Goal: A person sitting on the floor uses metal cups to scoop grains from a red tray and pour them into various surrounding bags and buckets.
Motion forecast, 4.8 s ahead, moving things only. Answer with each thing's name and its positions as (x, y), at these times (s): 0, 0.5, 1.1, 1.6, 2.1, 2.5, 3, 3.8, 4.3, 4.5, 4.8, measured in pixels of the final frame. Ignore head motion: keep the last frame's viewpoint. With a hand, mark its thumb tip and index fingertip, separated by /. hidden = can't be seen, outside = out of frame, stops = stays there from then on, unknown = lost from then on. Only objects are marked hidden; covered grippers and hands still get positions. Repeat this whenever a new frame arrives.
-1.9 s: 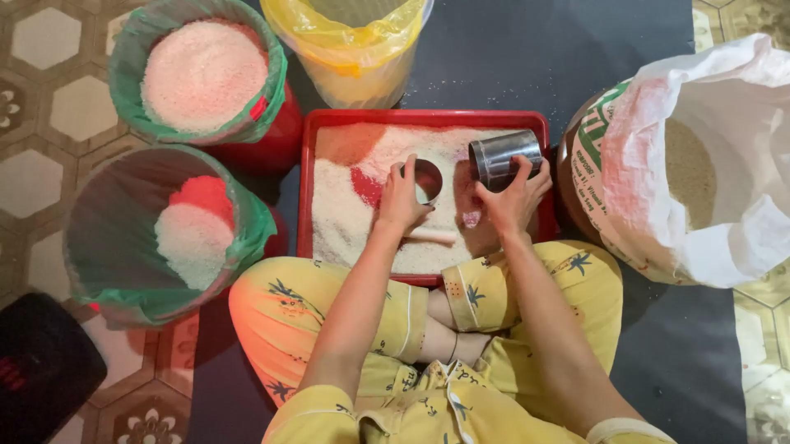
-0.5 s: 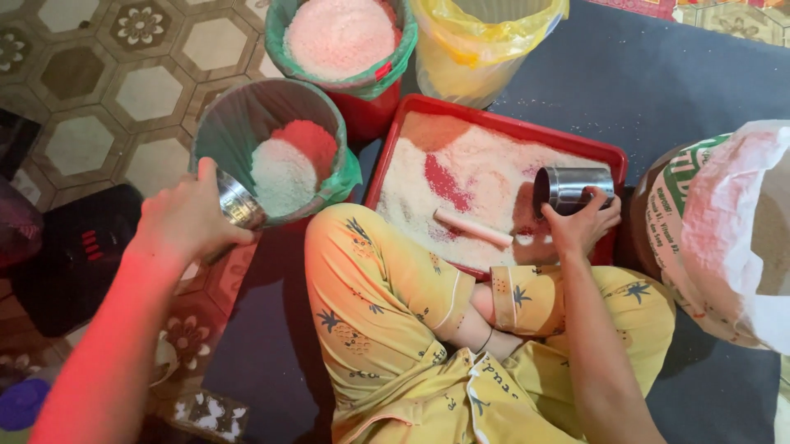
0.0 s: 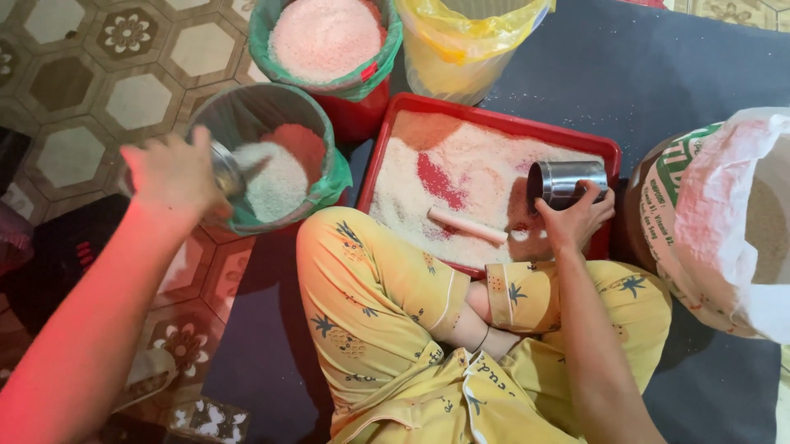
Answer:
narrow steel cup: (212, 170) (440, 114) (462, 135) (473, 162) (467, 188) (479, 199) (484, 176) (485, 186) stops
wide steel mug: (568, 184) (574, 185) (582, 180) (554, 176) (544, 201) (542, 207) (559, 190) (540, 156) (573, 175) (564, 186) (568, 176)
white leveling stick: (468, 226) (468, 226) (468, 226) (468, 226) (468, 226) (468, 226) (468, 226) (469, 238) (477, 235) (488, 190) (490, 153)
left hand: (222, 214)/(189, 144) (453, 152)/(423, 70) (475, 161)/(445, 116) (486, 181)/(467, 144) (491, 204)/(483, 193) (481, 190)/(463, 184) (491, 195)/(496, 192) (453, 229)/(456, 224) (458, 221)/(459, 224) (458, 205)/(462, 188) (474, 173)/(472, 158)
right hand: (540, 203)/(583, 182) (544, 202)/(586, 185) (542, 202)/(589, 184) (529, 212)/(562, 174) (514, 227)/(551, 193) (513, 222)/(560, 198) (555, 204)/(597, 202) (514, 197)/(541, 165) (537, 207)/(588, 177) (546, 196)/(599, 186) (566, 183)/(610, 188)

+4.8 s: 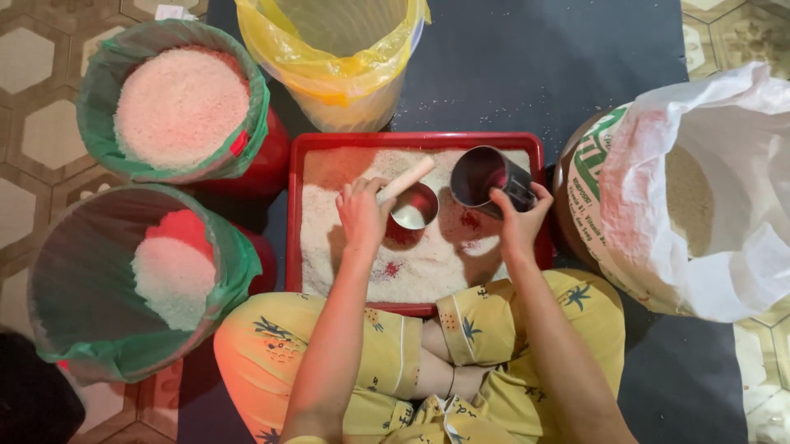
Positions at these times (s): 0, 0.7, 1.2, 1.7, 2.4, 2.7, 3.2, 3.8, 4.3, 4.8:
narrow steel cup: (412, 208) (414, 211) (403, 204) (206, 302) (45, 361) (69, 337) (342, 231) (344, 203) (394, 229) (401, 246)
wide steel mug: (490, 181) (491, 179) (488, 181) (490, 188) (486, 194) (485, 201) (513, 194) (444, 203) (487, 195) (478, 208)
white leveling stick: (404, 180) (436, 256) stops
left hand: (395, 202)/(388, 187) (441, 240)/(402, 183) (430, 223)/(384, 180) (261, 294)/(157, 281) (101, 297)/(95, 286) (129, 329)/(102, 264) (373, 242)/(321, 193) (369, 197)/(324, 170) (419, 225)/(382, 198) (414, 222)/(398, 214)
right hand: (490, 191)/(535, 184) (501, 185)/(528, 192) (501, 188)/(524, 191) (503, 193)/(528, 191) (497, 197)/(530, 193) (498, 212)/(526, 201) (475, 216)/(518, 195) (451, 245)/(439, 204) (466, 232)/(487, 191) (458, 245)/(477, 203)

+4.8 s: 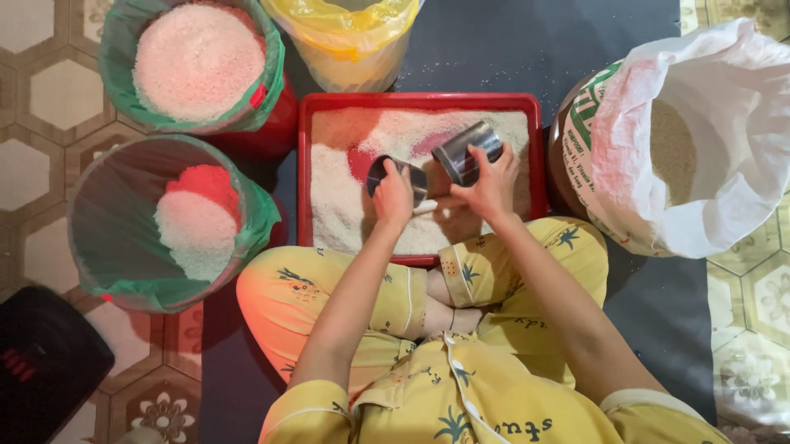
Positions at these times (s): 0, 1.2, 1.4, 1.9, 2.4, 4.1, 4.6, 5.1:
narrow steel cup: (397, 180) (416, 155) (414, 163) (414, 163) (414, 163) (281, 162) (115, 205) (88, 192)
wide steel mug: (469, 153) (473, 123) (454, 120) (456, 123) (483, 152) (493, 134) stops
white leveling stick: (430, 206) (430, 206) (441, 209) (448, 208) (434, 212) (420, 194) stops
left hand: (409, 169)/(394, 163) (419, 192)/(425, 167) (428, 206)/(426, 198) (449, 212)/(448, 199) (411, 219)/(412, 205) (303, 168)/(225, 156) (153, 220)/(104, 170) (146, 185)/(126, 146)
right hand: (450, 189)/(468, 147) (447, 168)/(485, 120) (438, 165)/(460, 121) (445, 166)/(457, 130) (496, 154)/(511, 158) unknown

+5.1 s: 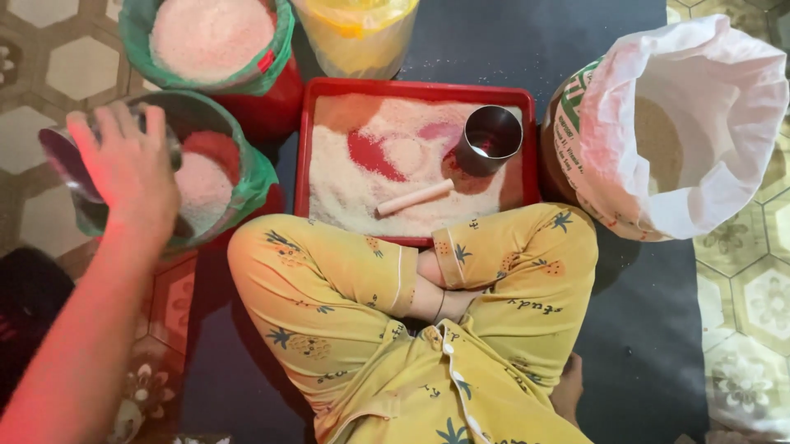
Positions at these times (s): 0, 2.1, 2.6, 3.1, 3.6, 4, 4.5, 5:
narrow steel cup: (105, 154) (387, 172) (387, 172) (386, 173) (380, 171) (382, 177) (392, 142) (430, 146)
wide steel mug: (489, 139) (489, 139) (489, 139) (489, 139) (489, 139) (489, 139) (490, 130) (468, 117)
left hand: (157, 157)/(141, 117) (394, 194)/(394, 149) (393, 193)/(394, 149) (392, 192)/(392, 150) (391, 191)/(388, 148) (384, 191)/(392, 154) (398, 166)/(385, 159) (428, 171)/(423, 165)

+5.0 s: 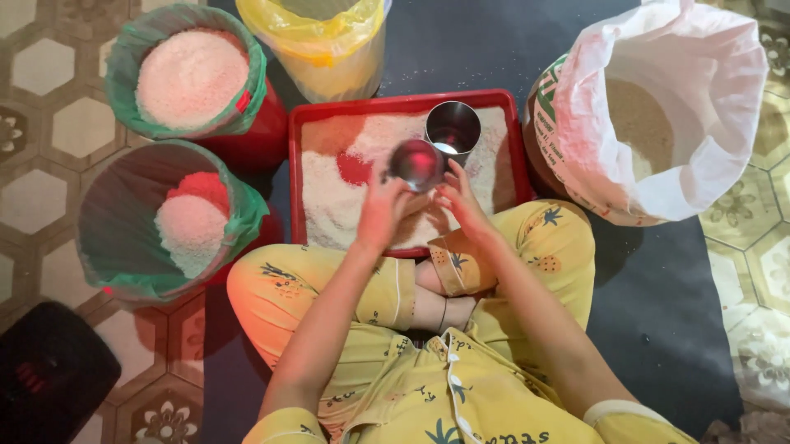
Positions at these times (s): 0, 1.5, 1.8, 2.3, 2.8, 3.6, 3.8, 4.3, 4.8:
narrow steel cup: (417, 166) hidden hidden (627, 129) (636, 70) (469, 157) (491, 153) (643, 99) (659, 90)
wide steel mug: (452, 132) (452, 132) (452, 132) (450, 137) (387, 148) (436, 132) (452, 124) (445, 128) (445, 128)
left hand: (416, 192)/(411, 187) (447, 234)/(442, 227) (433, 214)/(432, 203) (442, 164)/(445, 154) (392, 177)/(392, 166) (428, 165)/(433, 160) (437, 157)/(449, 139) (418, 248)/(417, 242) (421, 244)/(423, 244)
right hand: (438, 186)/(450, 156) (616, 155)/(640, 148) (605, 140)/(620, 148) (652, 128)/(636, 135) (689, 83)/(639, 64) (464, 191)/(461, 157) (485, 186)/(477, 166) (615, 112)/(657, 79) (587, 135)/(604, 127)

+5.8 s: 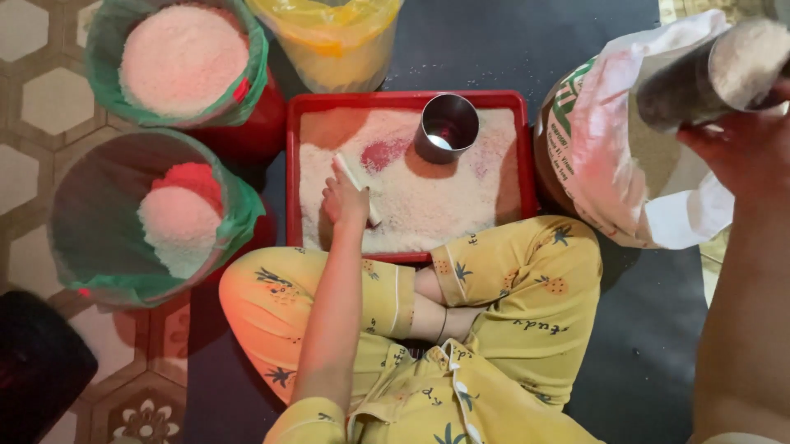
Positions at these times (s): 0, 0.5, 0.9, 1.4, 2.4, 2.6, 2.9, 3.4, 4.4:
narrow steel cup: (713, 76) (469, 158) (440, 154) (707, 72) (612, 147) (668, 133) (698, 135) (464, 152) hidden
white leveling stick: (357, 189) (351, 188) (352, 187) (347, 180) (349, 179) (349, 179) (350, 179) (347, 182) (344, 176)
left hand: (367, 189)/(339, 175) (366, 194)/(346, 190) (365, 195)/(345, 189) (353, 191)/(340, 185) (362, 180)/(351, 161) (354, 174)/(362, 166) (333, 156)/(337, 140) (351, 182)/(346, 169) (353, 177)/(335, 175)
right hand: (742, 102)/(724, 72) (472, 165)/(493, 129) (428, 193)/(440, 141) (635, 104)/(716, 89) (627, 145)/(613, 157) (709, 132)/(690, 140) (754, 155)/(712, 128) (445, 185)/(478, 137) (637, 146)/(692, 116)

